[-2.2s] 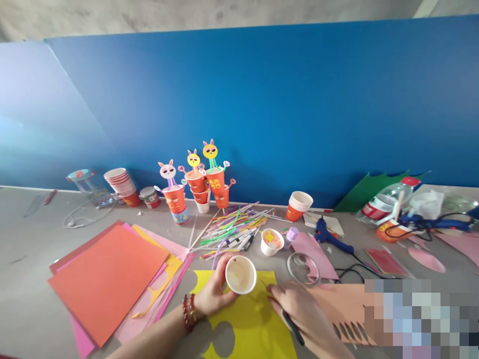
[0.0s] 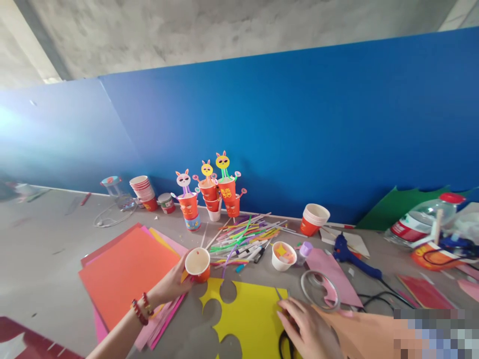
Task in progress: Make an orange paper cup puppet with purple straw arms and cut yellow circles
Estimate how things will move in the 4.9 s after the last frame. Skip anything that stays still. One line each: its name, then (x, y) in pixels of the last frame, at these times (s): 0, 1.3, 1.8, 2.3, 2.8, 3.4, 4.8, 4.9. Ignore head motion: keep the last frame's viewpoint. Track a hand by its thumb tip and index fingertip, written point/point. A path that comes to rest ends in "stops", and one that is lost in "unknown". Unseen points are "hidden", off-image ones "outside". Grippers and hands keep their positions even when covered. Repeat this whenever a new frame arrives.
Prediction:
white straw: (215, 237) (215, 237) (215, 232) (209, 227) (196, 244) (274, 297) (225, 282) (227, 281)
left hand: (195, 278)/(198, 252) (202, 248)/(200, 250) (207, 248)/(206, 242) (193, 238)/(192, 242) (159, 276)/(155, 280) (225, 318)/(225, 316) (210, 284)/(215, 305) (210, 279)/(214, 300)
right hand: (282, 311)/(279, 306) (282, 305)/(278, 306) (281, 306)/(278, 307) (281, 306)/(277, 306) (282, 307)/(278, 312) (279, 289)/(270, 294) (246, 327)/(239, 338) (245, 328)/(237, 338)

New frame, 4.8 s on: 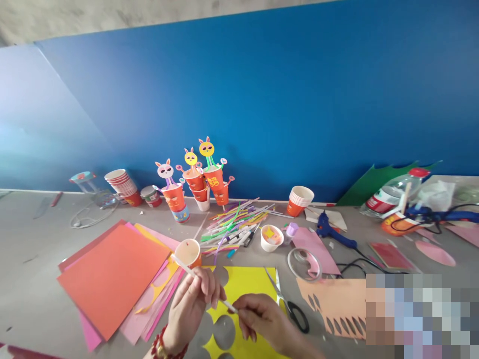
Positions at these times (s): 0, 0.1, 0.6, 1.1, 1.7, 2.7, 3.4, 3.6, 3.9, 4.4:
white straw: (204, 283) (206, 282) (228, 287) (228, 302) (227, 305) (220, 305) (224, 297) (223, 298) (226, 302) (232, 310)
purple straws: hidden hidden hidden hidden (224, 240) (229, 298) (232, 291) (231, 292) (235, 297) (242, 315)
left hand: (199, 276)/(205, 295) (199, 271)/(204, 290) (238, 275)/(234, 283) (240, 281)/(236, 295) (240, 283)/(237, 293) (237, 282)/(234, 286) (232, 272)/(231, 275) (233, 273)/(232, 279) (240, 284)/(240, 288) (248, 296)/(253, 304)
right hand: (237, 309)/(232, 319) (237, 311)/(230, 319) (246, 245)/(245, 249) unknown

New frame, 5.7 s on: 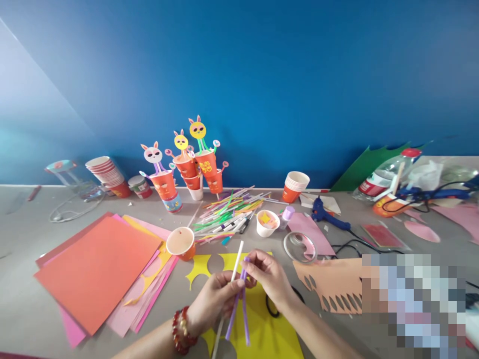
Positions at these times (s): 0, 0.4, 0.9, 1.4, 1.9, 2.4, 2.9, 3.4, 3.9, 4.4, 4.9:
white straw: (228, 293) (233, 286) (236, 284) (241, 291) (238, 289) (239, 288) (238, 291) (238, 291) (237, 293) (236, 301) (237, 309)
purple straws: (240, 298) (244, 287) (239, 290) (240, 291) (238, 289) (237, 288) (237, 291) (237, 291) (235, 294) (232, 305) (234, 308)
left hand: (244, 277)/(252, 286) (240, 271)/(250, 285) (238, 271)/(245, 276) (249, 280)/(250, 295) (244, 274)/(253, 288) (240, 272)/(252, 285) (242, 272)/(249, 288) (240, 268)/(247, 301) (241, 269)/(249, 300) (244, 275)/(246, 301) (245, 275)/(249, 294)
right hand: (241, 262)/(248, 268) (248, 254)/(256, 263) (250, 255)/(255, 264) (242, 263)/(249, 272) (244, 265)/(240, 262) (239, 263)/(242, 270) (238, 264)/(246, 273) (237, 267)/(237, 275) (237, 265)/(232, 275) stops

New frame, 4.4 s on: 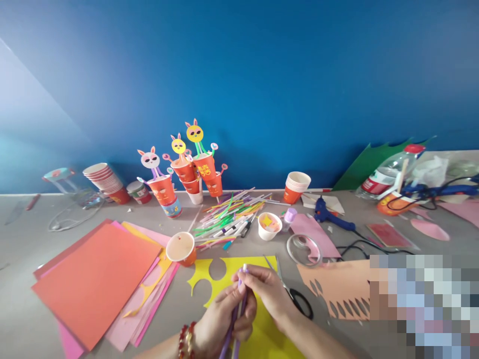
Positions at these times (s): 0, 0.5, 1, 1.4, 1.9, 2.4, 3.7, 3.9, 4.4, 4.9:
white straw: (239, 311) (240, 319) (236, 324) (236, 318) (230, 301) (227, 291) (231, 290) (225, 286) (223, 289) (223, 296)
purple straws: (235, 315) (238, 319) (234, 318) (235, 319) (227, 301) (226, 288) (231, 285) (223, 279) (221, 281) (223, 289)
large thin tape roll: (303, 249) (303, 249) (303, 249) (303, 249) (303, 249) (305, 248) (279, 263) (315, 243) (314, 235) (314, 236)
left hand: (247, 283)/(249, 311) (248, 282)/(253, 303) (249, 284)/(253, 301) (246, 283)/(250, 297) (242, 269)/(245, 283) (242, 260)/(245, 275) (245, 255)/(250, 271) (234, 248)/(237, 262) (233, 254)/(238, 265) (239, 260)/(241, 274)
right hand: (240, 269)/(234, 280) (239, 270)/(233, 281) (239, 271)/(234, 280) (238, 272)/(237, 287) (256, 266)/(248, 261) (303, 257)/(299, 262) (294, 257)/(287, 262) (323, 247)/(313, 244) (316, 239)/(309, 241) (305, 244)/(301, 242)

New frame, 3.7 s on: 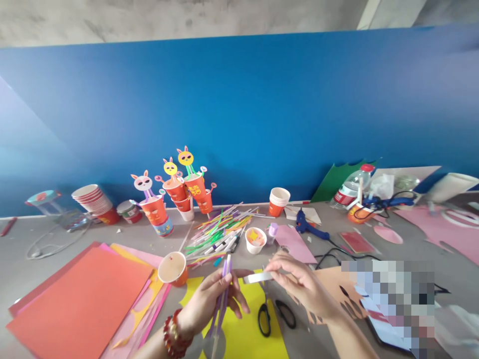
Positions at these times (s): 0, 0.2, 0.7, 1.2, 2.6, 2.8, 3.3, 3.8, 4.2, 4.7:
white straw: (220, 306) (215, 303) (213, 306) (213, 313) (215, 304) (215, 302) (215, 303) (205, 319) (205, 319) (207, 313)
purple straws: (220, 301) (213, 296) (211, 298) (213, 307) (223, 290) (223, 291) (223, 291) (214, 301) (211, 303) (208, 300)
large thin tape roll: (259, 277) (290, 256) (292, 247) stops
left hand: (232, 271)/(237, 286) (223, 266)/(226, 278) (222, 271)/(227, 282) (227, 276)/(230, 290) (233, 282)/(236, 283) (234, 284)/(236, 279) (229, 285)/(231, 285) (230, 286)/(226, 294) (227, 287)/(227, 293) (222, 275)/(223, 277)
right hand: (273, 270)/(268, 275) (299, 259)/(292, 256) (296, 251)/(290, 252) (288, 255)/(284, 253) (245, 289)/(252, 291) (244, 288)/(251, 291) (241, 294)/(251, 295) (237, 293)/(240, 288) (239, 297)/(241, 295) (245, 285)/(249, 294)

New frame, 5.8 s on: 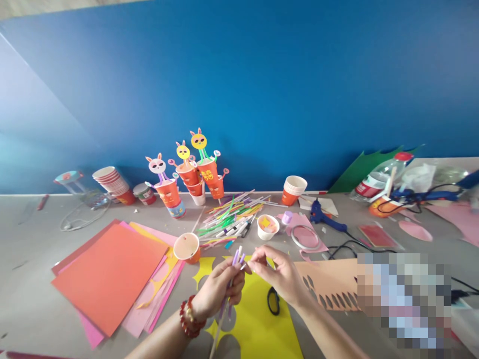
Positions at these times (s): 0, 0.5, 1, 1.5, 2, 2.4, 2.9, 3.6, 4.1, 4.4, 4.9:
small clear tape: (251, 264) (246, 261) (244, 260) (243, 259) (243, 258) (242, 258) (241, 257) (237, 260) stops
left hand: (239, 262)/(246, 271) (240, 264)/(241, 272) (241, 265)/(243, 276) (241, 264)/(245, 275) (242, 266)/(246, 278) (241, 266)/(244, 276) (236, 259)/(239, 277) (231, 253)/(232, 283) (232, 259)/(245, 280) (236, 262)/(245, 281) (235, 263)/(245, 284)
right hand: (253, 261)/(255, 269) (247, 259)/(249, 266) (244, 256)/(247, 263) (243, 257)/(248, 262) (242, 256)/(248, 261) (241, 255)/(249, 261) (242, 255)/(249, 261) (238, 258)/(243, 262) (240, 259)/(241, 261) (240, 257)/(243, 266) (242, 261)/(241, 263)

